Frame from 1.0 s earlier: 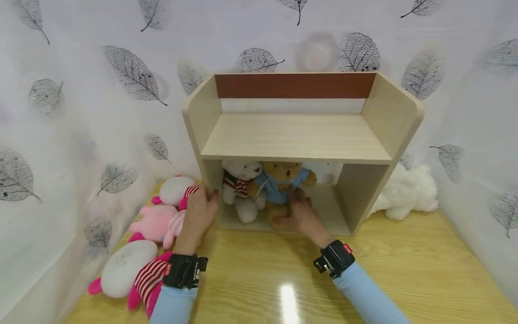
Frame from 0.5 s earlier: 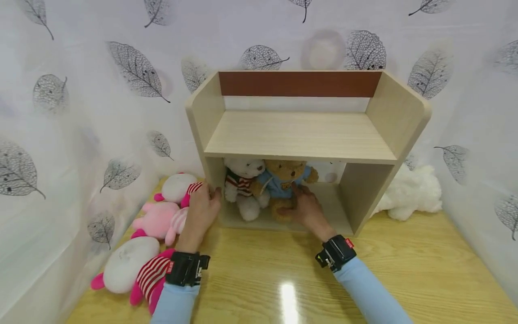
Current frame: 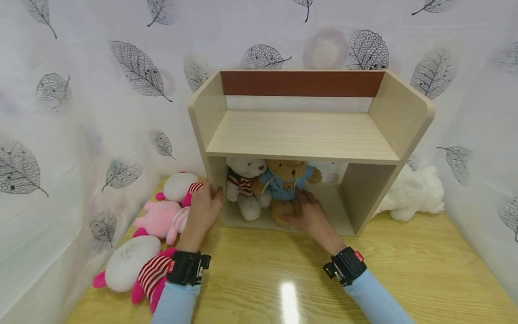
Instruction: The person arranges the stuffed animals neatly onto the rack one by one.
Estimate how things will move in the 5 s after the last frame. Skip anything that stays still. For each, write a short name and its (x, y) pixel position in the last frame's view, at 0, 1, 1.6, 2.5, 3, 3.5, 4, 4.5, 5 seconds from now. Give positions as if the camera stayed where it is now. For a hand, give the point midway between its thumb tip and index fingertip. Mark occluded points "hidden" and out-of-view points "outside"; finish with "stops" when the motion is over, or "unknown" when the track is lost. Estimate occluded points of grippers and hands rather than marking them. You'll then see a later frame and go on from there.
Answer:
fluffy all-white teddy bear: (411, 193) (411, 193) (411, 193) (411, 193) (411, 193) (412, 194) (422, 215) (424, 211) (431, 213)
right hand: (289, 202) (310, 229) (332, 243) (375, 228) (375, 211) (387, 219) (431, 218) (440, 224) (442, 214)

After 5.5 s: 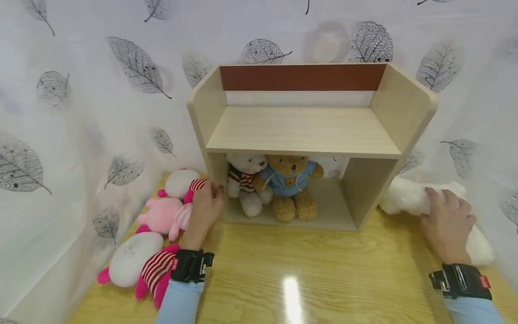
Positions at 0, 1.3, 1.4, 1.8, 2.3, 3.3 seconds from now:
fluffy all-white teddy bear: (436, 207) (435, 213) (436, 215) (432, 214) (435, 209) (449, 212)
right hand: (430, 203) (416, 204) (417, 206) (412, 206) (434, 206) (449, 219)

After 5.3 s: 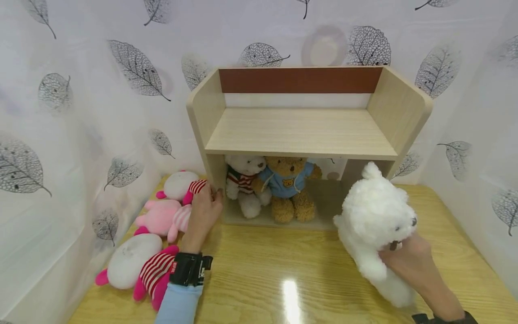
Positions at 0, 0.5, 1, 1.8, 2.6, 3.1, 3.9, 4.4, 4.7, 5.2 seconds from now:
fluffy all-white teddy bear: (378, 232) (364, 226) (342, 222) (334, 203) (330, 194) (329, 192) (329, 191) (328, 189) stops
right hand: (384, 241) (364, 233) (340, 222) (338, 199) (336, 188) (333, 183) (321, 218) (322, 206) (323, 201) (324, 199)

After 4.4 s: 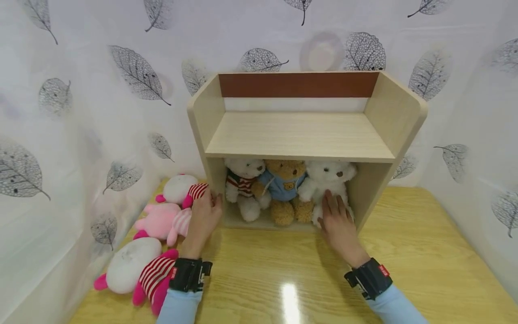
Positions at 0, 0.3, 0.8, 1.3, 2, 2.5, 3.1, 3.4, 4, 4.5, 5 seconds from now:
pink and white panda plush with yellow glasses: (143, 269) (143, 269) (143, 269) (143, 269) (143, 269) (151, 263) (172, 260) (204, 258) (276, 245) (256, 248) (255, 249)
left hand: (218, 198) (217, 199) (218, 199) (218, 199) (195, 228) (189, 248) (210, 259) (241, 260) (259, 232) (225, 242) (231, 242)
right hand: (321, 208) (321, 203) (323, 201) (337, 212) (371, 206) (373, 206) (375, 196) stops

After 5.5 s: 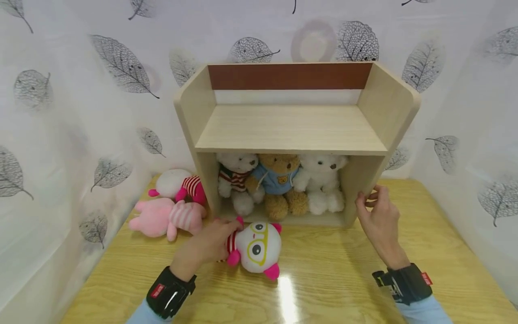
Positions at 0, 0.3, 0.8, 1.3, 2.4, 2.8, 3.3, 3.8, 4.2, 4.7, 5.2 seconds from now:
pink and white panda plush with yellow glasses: (247, 246) (247, 248) (252, 251) (253, 250) (270, 248) (304, 228) (331, 215) (371, 192) (379, 145) (368, 96) (354, 82)
left hand: (232, 243) (236, 247) (239, 259) (238, 258) (254, 253) (286, 227) (311, 218) (344, 204) (356, 167) (351, 122) (339, 104)

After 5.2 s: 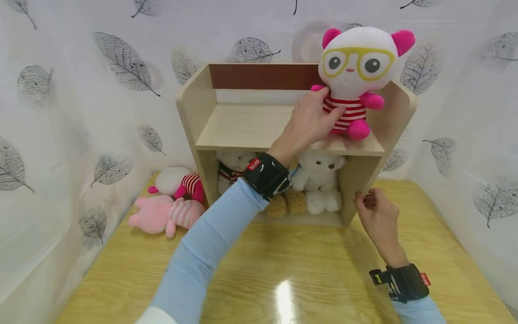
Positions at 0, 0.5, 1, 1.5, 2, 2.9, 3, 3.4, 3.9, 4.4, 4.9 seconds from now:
pink and white panda plush with yellow glasses: (353, 83) (347, 74) (351, 74) stops
left hand: (338, 104) (334, 86) (326, 109) (343, 116) (343, 114) (368, 150) (371, 156) (373, 181) (363, 215) (343, 226) (313, 222)

